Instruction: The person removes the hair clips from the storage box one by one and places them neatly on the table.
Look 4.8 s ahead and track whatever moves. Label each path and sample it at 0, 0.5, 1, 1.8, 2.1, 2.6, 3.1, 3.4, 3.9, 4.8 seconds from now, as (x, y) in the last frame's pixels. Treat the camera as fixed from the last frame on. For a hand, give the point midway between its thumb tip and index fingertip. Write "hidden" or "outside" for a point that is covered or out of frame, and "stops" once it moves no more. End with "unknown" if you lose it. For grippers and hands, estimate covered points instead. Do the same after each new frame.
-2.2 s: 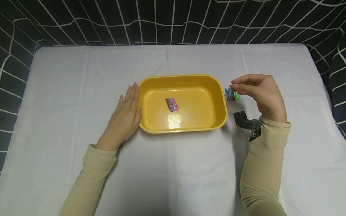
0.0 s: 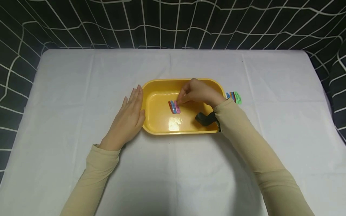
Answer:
pink hair clip: (178, 107) (178, 107) (177, 109) (181, 108) (180, 107) (179, 104) (179, 103) (178, 101) (183, 100) (201, 95)
right hand: (186, 103) (185, 106) (184, 109) (186, 108) (187, 106) (187, 105) (186, 103) (185, 101) (191, 100) (206, 96)

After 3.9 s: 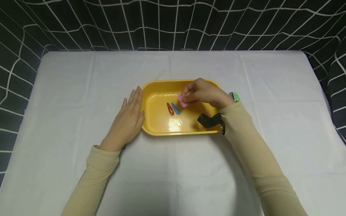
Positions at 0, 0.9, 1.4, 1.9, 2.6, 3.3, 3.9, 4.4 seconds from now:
pink hair clip: (182, 101) (200, 95) (209, 93) (218, 95) (223, 96) (226, 98) (227, 97) (234, 96)
right hand: (190, 101) (205, 97) (214, 95) (222, 96) (226, 97) (229, 98) (230, 98) (236, 96)

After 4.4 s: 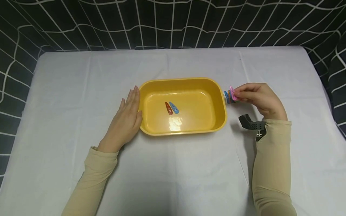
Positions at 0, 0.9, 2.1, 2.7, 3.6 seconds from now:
pink hair clip: (233, 94) (241, 95) (239, 96) stops
right hand: (235, 94) (244, 96) (242, 97) (242, 97) (245, 96)

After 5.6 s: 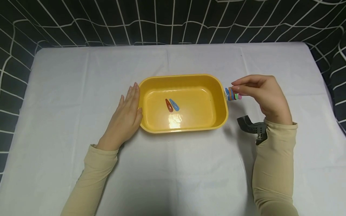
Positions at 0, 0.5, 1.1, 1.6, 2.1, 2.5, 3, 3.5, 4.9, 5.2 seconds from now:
blue hair clip: (175, 105) (175, 105) (175, 105) (175, 105) (175, 105) (175, 106) (179, 106) (180, 104) (192, 100) (196, 100)
right hand: (234, 89) (224, 91) (199, 93) (185, 96) (181, 101) (180, 106) (182, 104) (185, 102) (196, 99) (200, 98)

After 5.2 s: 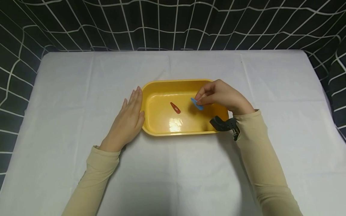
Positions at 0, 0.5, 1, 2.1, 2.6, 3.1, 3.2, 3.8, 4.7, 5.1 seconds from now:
blue hair clip: (197, 104) (204, 102) (212, 100) (228, 96) (239, 95) (244, 95) (244, 96) (242, 97) stops
right hand: (201, 102) (209, 101) (216, 99) (232, 95) (240, 94) (245, 95) stops

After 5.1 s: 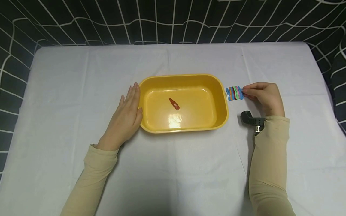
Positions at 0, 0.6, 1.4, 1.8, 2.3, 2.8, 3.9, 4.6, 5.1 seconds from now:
right hand: (244, 92) (246, 91) (247, 85) (241, 84) (233, 88) (222, 91) (190, 95) (182, 102) (181, 104)

